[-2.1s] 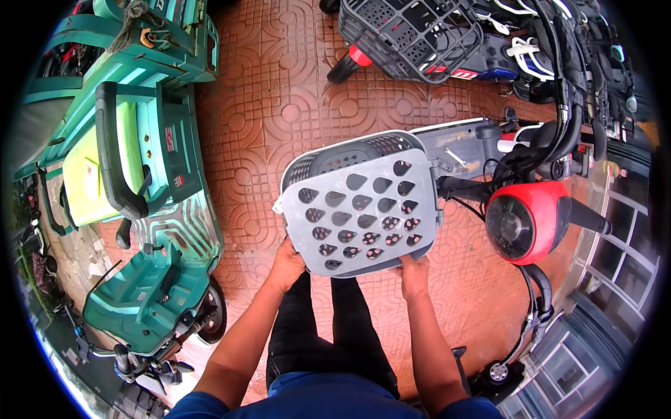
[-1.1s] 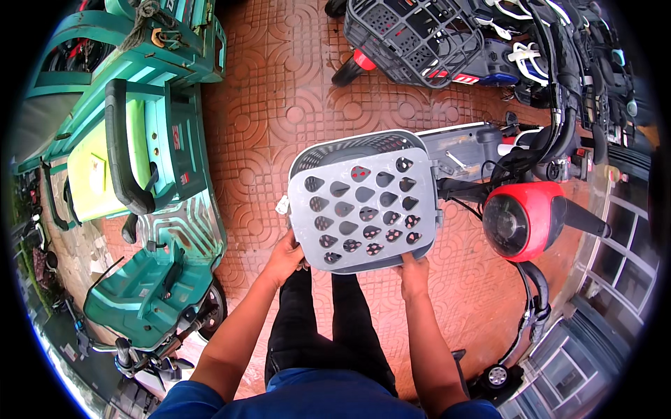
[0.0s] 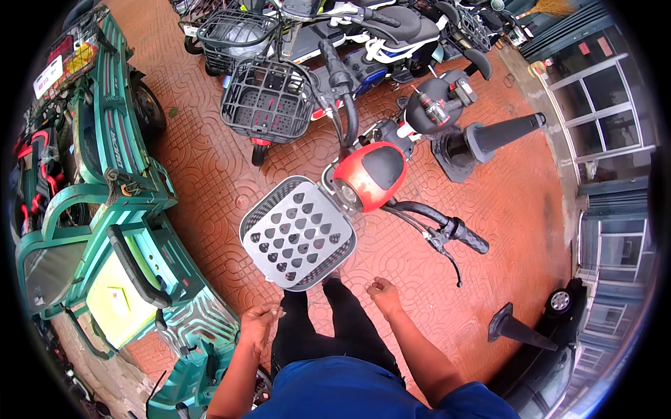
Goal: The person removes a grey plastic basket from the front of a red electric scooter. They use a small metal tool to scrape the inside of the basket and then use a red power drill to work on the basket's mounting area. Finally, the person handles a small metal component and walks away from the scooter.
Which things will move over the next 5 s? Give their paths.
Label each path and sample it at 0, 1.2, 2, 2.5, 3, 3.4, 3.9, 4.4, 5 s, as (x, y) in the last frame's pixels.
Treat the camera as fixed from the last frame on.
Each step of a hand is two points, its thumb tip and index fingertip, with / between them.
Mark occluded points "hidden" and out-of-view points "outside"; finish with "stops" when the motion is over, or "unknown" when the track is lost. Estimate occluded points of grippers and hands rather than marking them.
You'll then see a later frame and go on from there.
grey perforated basket lid: (298, 234) (298, 234) (298, 234) (298, 234) (298, 234) (298, 234) (296, 236) (296, 239) (347, 204)
small silver metal fastener: (280, 312) (355, 330) (350, 390) (336, 371) (318, 343) (270, 292) hidden hidden hidden
left hand: (277, 314)/(277, 306) (361, 328)/(356, 322) (357, 390)/(349, 384) (356, 378)/(348, 370) (315, 343)/(310, 334) (273, 294)/(269, 282) (261, 281)/(256, 269) (268, 284)/(272, 265) (335, 265)/(350, 241)
right hand: (368, 287)/(377, 279) (451, 242)/(451, 244) (425, 272)/(423, 268) (433, 279)/(433, 275) (411, 292)/(410, 287) (321, 270)/(319, 271) (310, 261)/(308, 265) (338, 278)/(328, 265) (303, 237)/(309, 233)

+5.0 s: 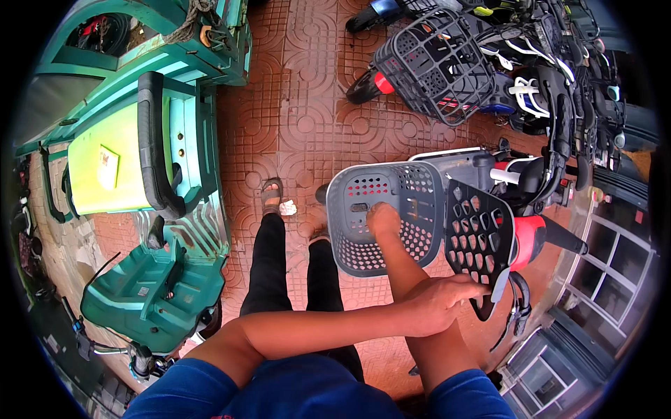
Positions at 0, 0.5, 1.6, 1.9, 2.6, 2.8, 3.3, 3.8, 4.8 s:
grey plastic basket: (385, 217) (385, 217) (389, 230) stops
grey perforated basket lid: (479, 241) (469, 250) stops
left hand: (459, 303)/(486, 291) (331, 233)/(335, 214) (349, 210)/(355, 212) (352, 211)/(359, 213) (347, 208)/(356, 211) (342, 209)/(352, 211) (339, 209)/(351, 212) stops
right hand: (370, 211)/(376, 210) (371, 212)/(375, 209) (371, 234)/(371, 226) (373, 233)/(374, 225) (372, 235)/(375, 224) (368, 238)/(373, 229) (364, 233)/(369, 223) stops

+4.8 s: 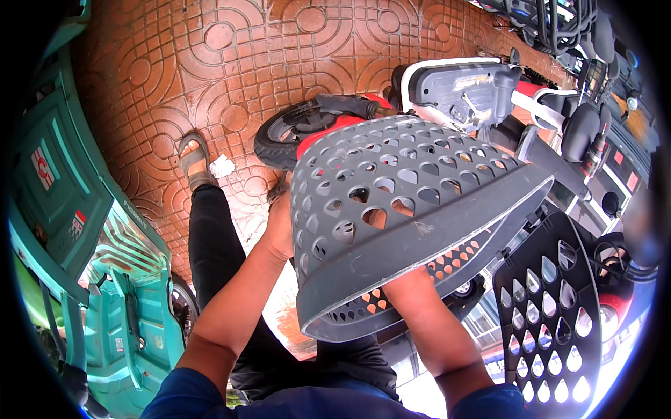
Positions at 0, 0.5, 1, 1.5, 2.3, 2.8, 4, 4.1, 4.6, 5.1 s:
left hand: (295, 181)/(321, 184) (306, 182)/(327, 181) (305, 187)/(324, 188) (309, 193)/(324, 188) (311, 193)/(322, 187) (300, 184)/(320, 183) (311, 197)/(320, 184) (306, 191)/(319, 183) (296, 184)/(321, 183) (316, 207)/(315, 187)
right hand: (361, 233)/(357, 215) (356, 223)/(360, 216) (356, 225)/(360, 212) (360, 227)/(365, 211) (354, 242)/(356, 217) (364, 232)/(367, 206) (362, 225)/(367, 203) (360, 227)/(365, 204) (355, 233)/(358, 204) (361, 207)/(352, 205)

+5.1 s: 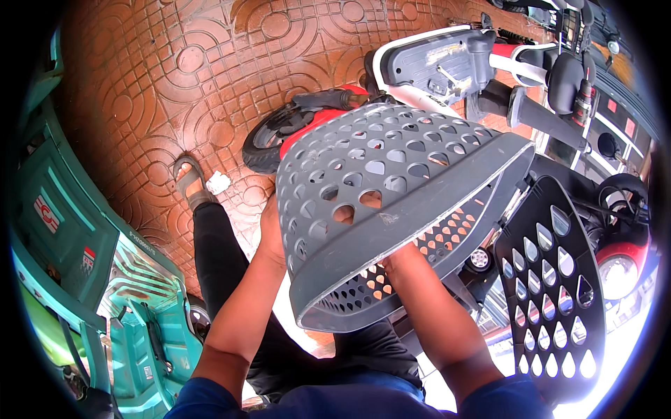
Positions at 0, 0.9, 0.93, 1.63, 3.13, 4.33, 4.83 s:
left hand: (307, 203)/(304, 184) (292, 189)/(309, 181) (293, 188)/(310, 180) (290, 186)/(309, 179) (285, 192)/(304, 187) (263, 185)/(313, 171) (267, 191)/(319, 168)
right hand: (350, 195)/(342, 195) (345, 212)/(349, 202) (345, 211)/(349, 203) (345, 210)/(349, 205) (334, 225)/(337, 219) (333, 209)/(341, 208) (338, 206)/(339, 200)

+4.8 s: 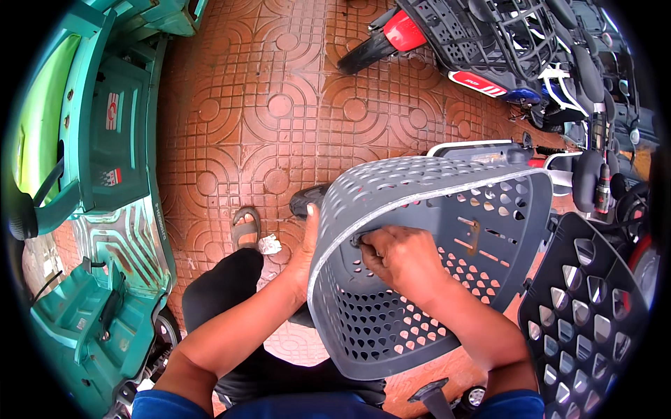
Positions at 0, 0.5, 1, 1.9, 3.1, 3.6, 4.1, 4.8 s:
grey plastic basket: (419, 260) (409, 226) (415, 228) (418, 226) (401, 223) (408, 227) (406, 227) (403, 223)
small dark metal mounting plate: hidden (367, 250) (367, 250) (367, 250) (370, 232) (367, 239) (432, 253) (404, 254)
left hand: (313, 203)/(361, 215) (323, 191)/(374, 198) (326, 191)/(376, 197) (321, 194)/(367, 197) (325, 210)/(352, 214) (331, 207)/(360, 213) (347, 208)/(377, 218) (336, 202)/(366, 211)
right hand: (368, 249)/(371, 243) (375, 239)/(377, 229) (396, 241)/(391, 230) (428, 207)/(416, 199) (388, 234)/(385, 218) (388, 239)/(387, 226) (453, 258)/(453, 251) (421, 255)/(420, 249)

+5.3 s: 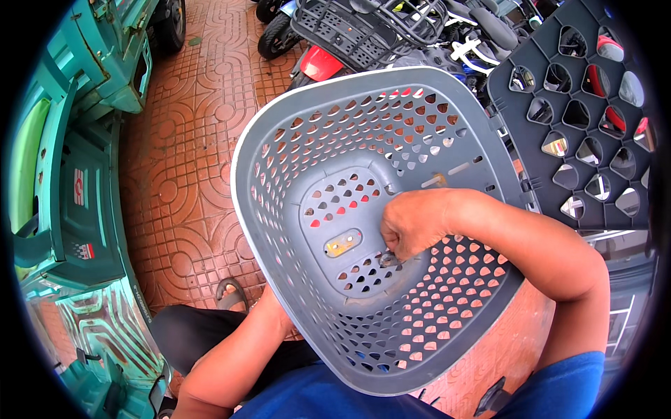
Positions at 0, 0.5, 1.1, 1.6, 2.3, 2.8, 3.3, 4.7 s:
grey plastic basket: (371, 223) (368, 217) (371, 215) (375, 217) (380, 218) (381, 216) (384, 217) hidden
left hand: (294, 223)/(332, 228) (291, 212)/(330, 219) (286, 206)/(329, 213) (286, 211)/(333, 217) (278, 216)/(330, 222) (274, 213)/(331, 214) (268, 208)/(332, 204) unknown
right hand: (409, 253)/(406, 250) (403, 251)/(401, 245) (393, 251)/(397, 241) (393, 252)/(397, 244) (385, 243)/(388, 241) (363, 229)/(352, 224) (366, 233)/(355, 226) (363, 233)/(369, 230)

